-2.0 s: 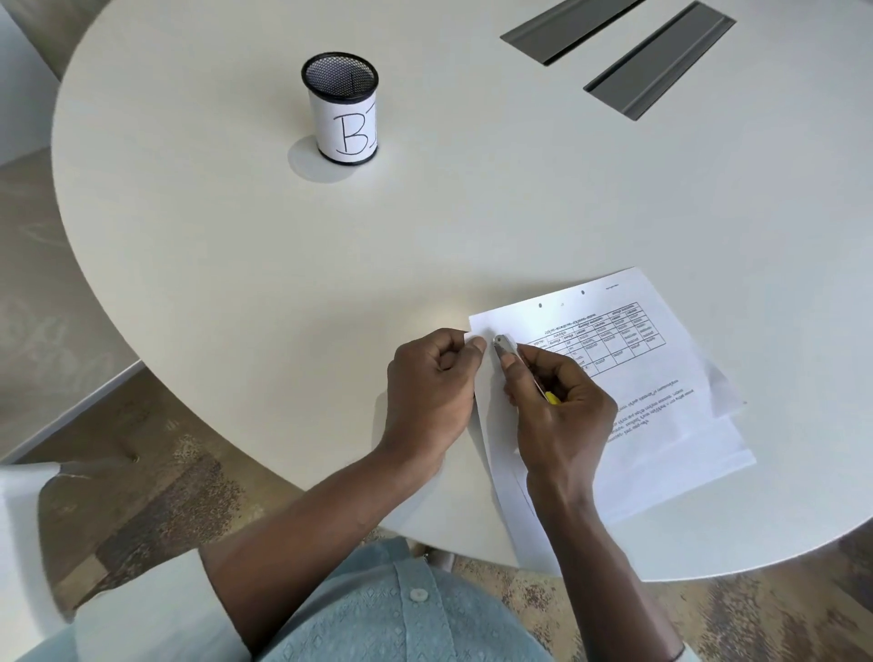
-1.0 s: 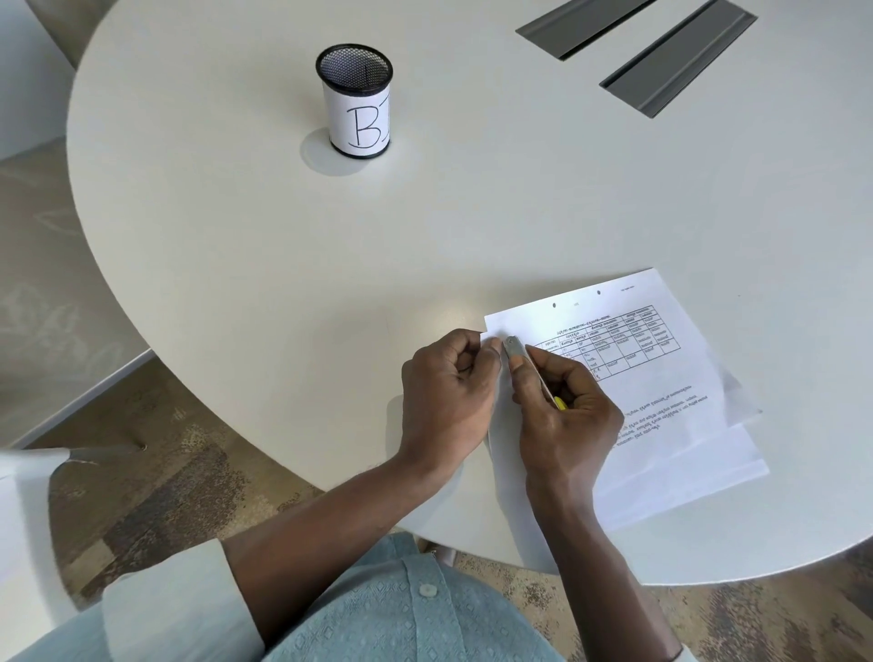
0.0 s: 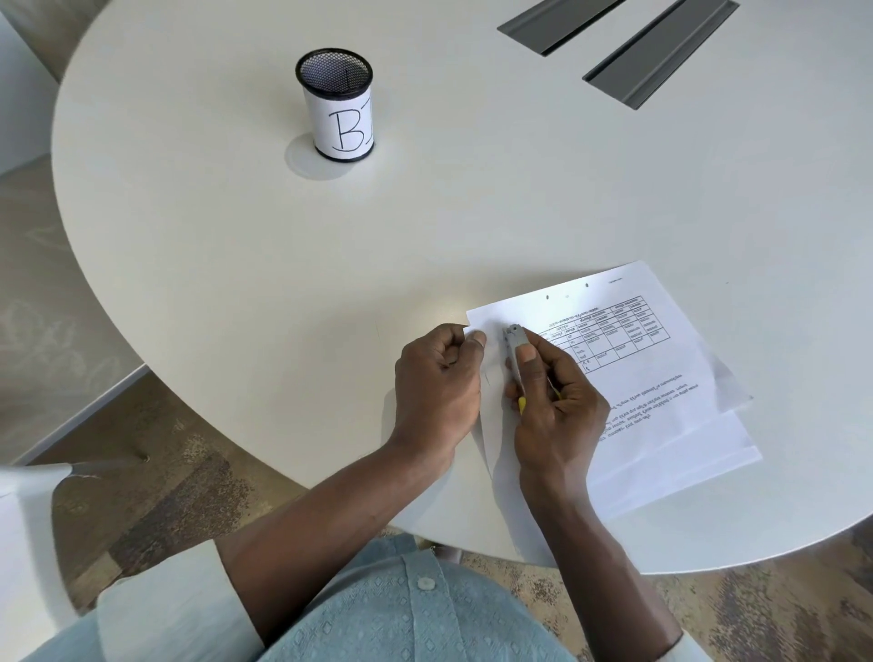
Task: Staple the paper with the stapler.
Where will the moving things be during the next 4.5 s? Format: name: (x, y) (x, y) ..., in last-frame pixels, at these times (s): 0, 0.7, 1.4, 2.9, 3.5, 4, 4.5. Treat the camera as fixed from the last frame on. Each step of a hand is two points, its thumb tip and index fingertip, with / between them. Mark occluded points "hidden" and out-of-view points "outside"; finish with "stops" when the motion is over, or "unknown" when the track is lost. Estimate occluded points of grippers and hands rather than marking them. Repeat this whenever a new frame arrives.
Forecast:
stack of printed white papers: (617, 401) (633, 411) (630, 414) (632, 411) (595, 332) (553, 308) (505, 304)
silver stapler with yellow tip: (521, 366) (545, 360) (535, 371) (534, 375) (552, 363) (558, 372) (567, 362)
left hand: (475, 336)/(461, 376) (478, 335)/(467, 370) (474, 341)/(465, 373) (479, 347)/(476, 355) (463, 344)/(468, 358) (494, 399)/(497, 404) (493, 396)/(494, 398)
right hand: (534, 348)/(527, 336) (516, 352)/(533, 336) (512, 366)/(514, 343) (517, 373)/(518, 351) (546, 352)/(549, 341) (544, 358)/(540, 356) (547, 352)/(544, 343)

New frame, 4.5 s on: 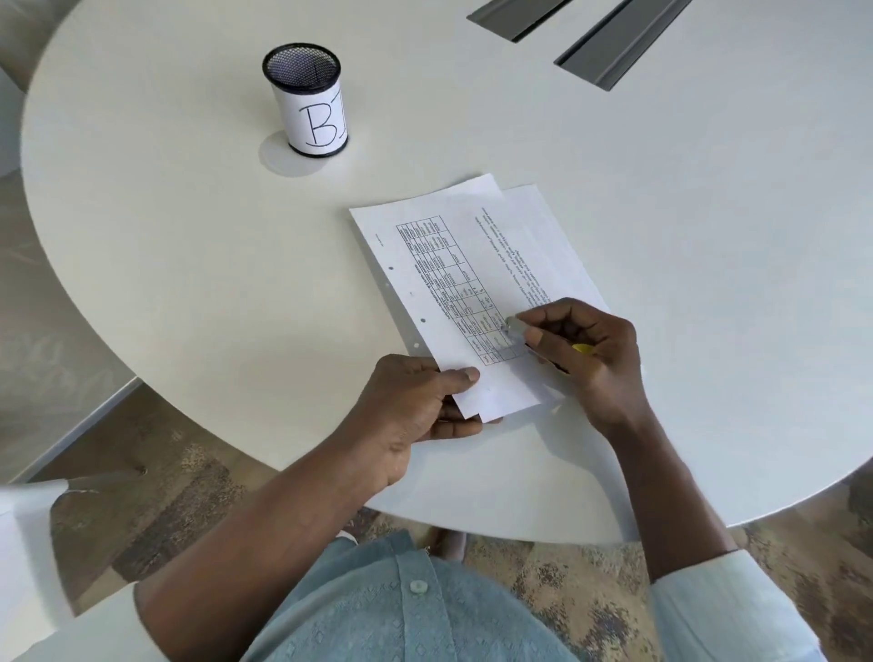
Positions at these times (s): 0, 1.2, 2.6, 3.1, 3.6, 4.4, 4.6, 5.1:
stack of printed white papers: (484, 287) (456, 277) (449, 279) (448, 276) (444, 273) stops
silver stapler with yellow tip: (548, 340) (568, 398) (549, 403) (562, 393) (548, 398) (547, 395) (540, 398) (556, 399)
left hand: (477, 378)/(479, 381) (505, 379)/(509, 378) (513, 373)/(522, 389) (513, 369)/(508, 399) (513, 369)/(519, 381) (511, 366)/(506, 405) (511, 371)/(512, 402) (511, 371)/(520, 386)
right hand: (529, 332)/(525, 323) (548, 390)/(554, 370) (540, 397)/(548, 372) (556, 381)/(557, 367) (545, 386)/(542, 372) (547, 377)/(541, 365) (553, 378)/(544, 368) (574, 379)/(559, 372)

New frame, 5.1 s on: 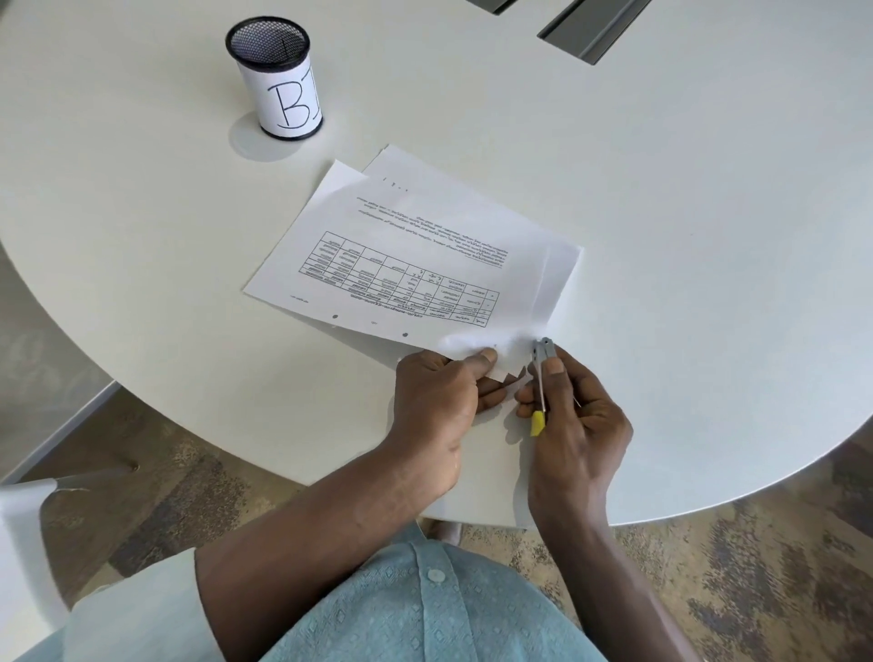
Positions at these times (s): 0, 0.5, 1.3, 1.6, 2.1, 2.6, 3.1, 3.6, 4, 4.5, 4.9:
stack of printed white papers: (416, 261) (417, 259) (507, 304) (525, 276) (519, 374) (458, 391) (473, 382) (471, 393) (481, 395) stops
silver stapler with yellow tip: (540, 385) (579, 350) (625, 295) (755, 210) (640, 179) (540, 237) (573, 202) (516, 256) (513, 259) stops
left hand: (494, 358)/(503, 374) (487, 346)/(486, 343) (517, 262)/(412, 318) (581, 214)/(480, 175) (501, 201)/(481, 210) (473, 255)/(466, 257) (466, 246)/(464, 247) (469, 244)/(466, 255) (469, 242)/(464, 256) (466, 247)/(454, 266) (467, 254)/(463, 263)
right hand: (558, 365)/(543, 358) (535, 361)/(581, 317) (558, 310)/(588, 263) (662, 257)/(676, 204) (586, 209)/(546, 188) (508, 264)/(518, 243) (554, 206)/(556, 197) (496, 256)/(501, 243) (493, 262)/(502, 251) stops

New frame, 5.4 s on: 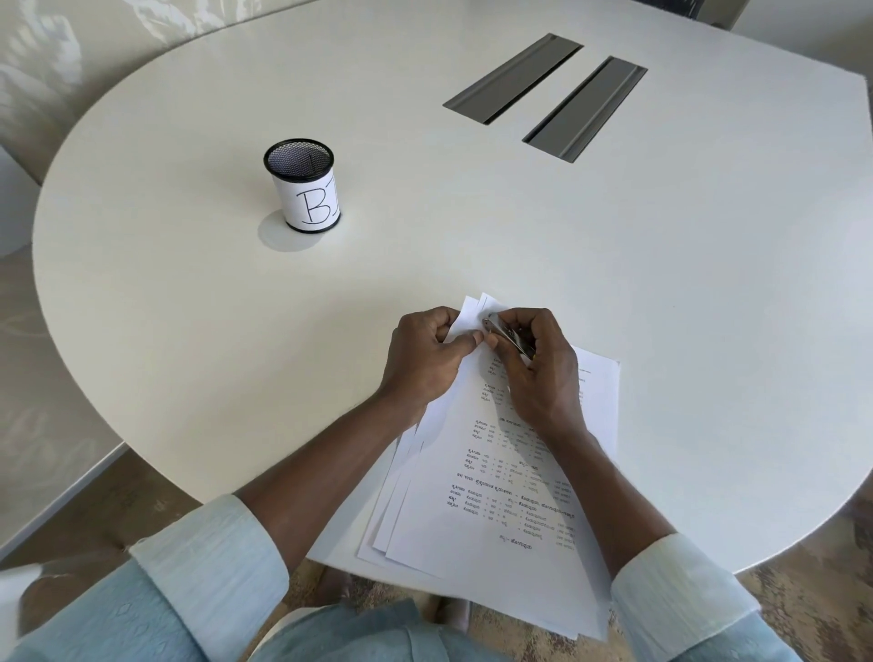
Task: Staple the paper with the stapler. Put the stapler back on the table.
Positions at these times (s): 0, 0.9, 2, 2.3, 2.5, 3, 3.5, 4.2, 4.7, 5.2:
stack of printed white papers: (495, 464) (497, 463) (501, 464) (501, 464) (501, 465) (500, 464) (505, 470) (492, 479) (509, 460) (489, 416)
silver stapler with yellow tip: (509, 336) (515, 338) (513, 339) (516, 337) (522, 340) (533, 333) (510, 331) (504, 333) (498, 276) (357, 117)
left hand: (479, 334)/(462, 352) (483, 306)/(447, 336) (476, 311)/(463, 333) (477, 309)/(468, 335) (478, 312)/(460, 338) (475, 306)/(454, 336) (476, 310)/(459, 343) (477, 318)/(451, 346) (466, 311)/(442, 334) (424, 300)/(399, 332)
right hand: (494, 333)/(505, 328) (495, 334)/(504, 328) (496, 336)/(499, 335) (505, 330)/(500, 328) (521, 321)/(511, 322) (505, 330)/(508, 315) (500, 325)/(499, 318) (496, 329)/(492, 322) (480, 283)/(482, 288) (359, 147)/(366, 154)

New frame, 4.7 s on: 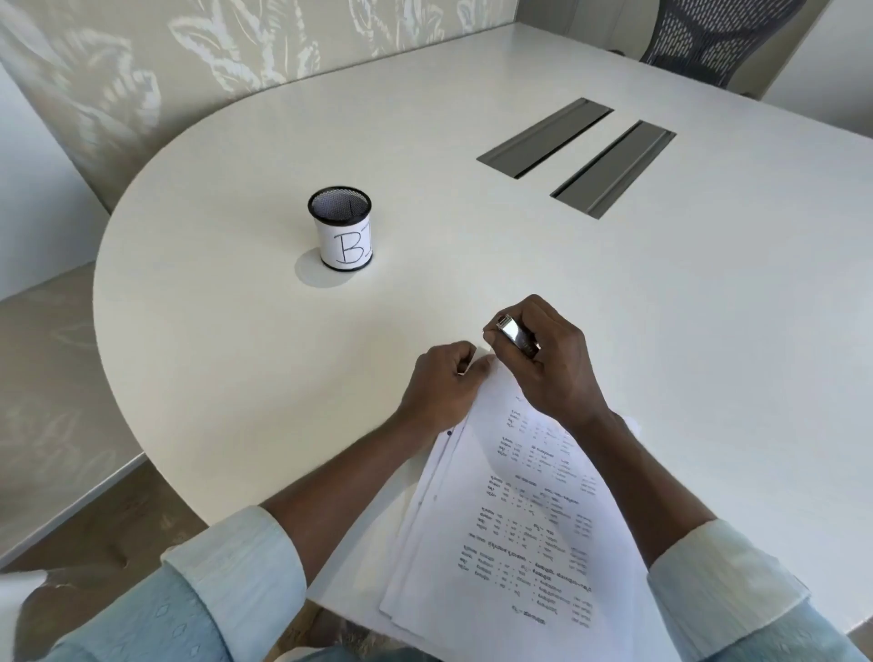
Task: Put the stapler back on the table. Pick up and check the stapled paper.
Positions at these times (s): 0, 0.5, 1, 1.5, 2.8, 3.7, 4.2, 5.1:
stack of printed white papers: (518, 516) (501, 467) (488, 448) (485, 458) (515, 498) (517, 439) (588, 300) (576, 310)
silver stapler with yellow tip: (517, 334) (385, 171) (321, 156) (385, 149) (707, 456) (764, 529) stops
left hand: (485, 359)/(460, 380) (444, 346)/(418, 375) (437, 348)/(407, 379) (440, 348)/(416, 380) (443, 358)/(413, 383) (481, 315)/(463, 328) (525, 297)/(519, 262) (516, 338)/(508, 311)
right hand: (500, 334)/(502, 339) (396, 202)/(402, 207) (347, 180)/(351, 187) (408, 188)/(422, 231) (664, 429)/(664, 423) (579, 399)/(589, 382) (625, 323)/(642, 296) (574, 365)/(594, 338)

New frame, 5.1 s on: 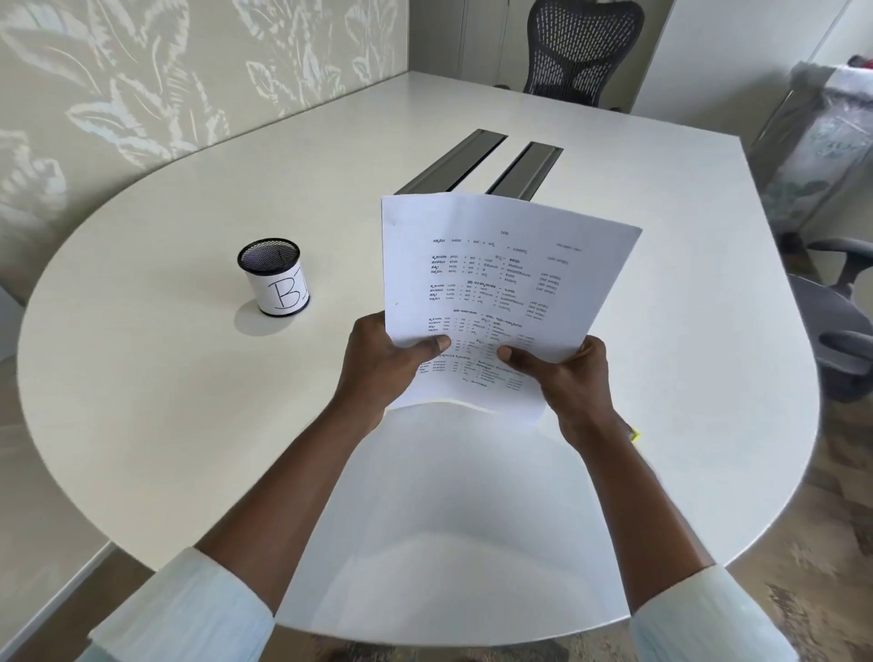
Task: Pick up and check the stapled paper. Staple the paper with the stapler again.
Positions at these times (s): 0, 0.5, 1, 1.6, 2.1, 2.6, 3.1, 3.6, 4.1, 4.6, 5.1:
stack of printed white papers: (491, 307) (493, 309) (474, 391) (461, 421) stops
silver stapler with yellow tip: (625, 427) (625, 427) (625, 427) (625, 427) (601, 409) (580, 363) (484, 264) (408, 283) (398, 292) (398, 292) (414, 279)
left hand: (447, 341)/(436, 319) (446, 353)/(438, 331) (422, 328)/(416, 343) (407, 366)/(393, 398) (407, 367)/(393, 399) (408, 365)/(392, 398) (408, 368)/(393, 400) stops
right hand: (500, 353)/(511, 327) (499, 354)/(511, 333) (498, 428)/(498, 402) (520, 410)/(534, 412) (582, 419)/(611, 399) (582, 359)/(589, 362) (493, 272)/(494, 256) (433, 291)/(433, 272) (425, 302)/(428, 287) (426, 301)/(426, 287) (442, 283)/(445, 269)

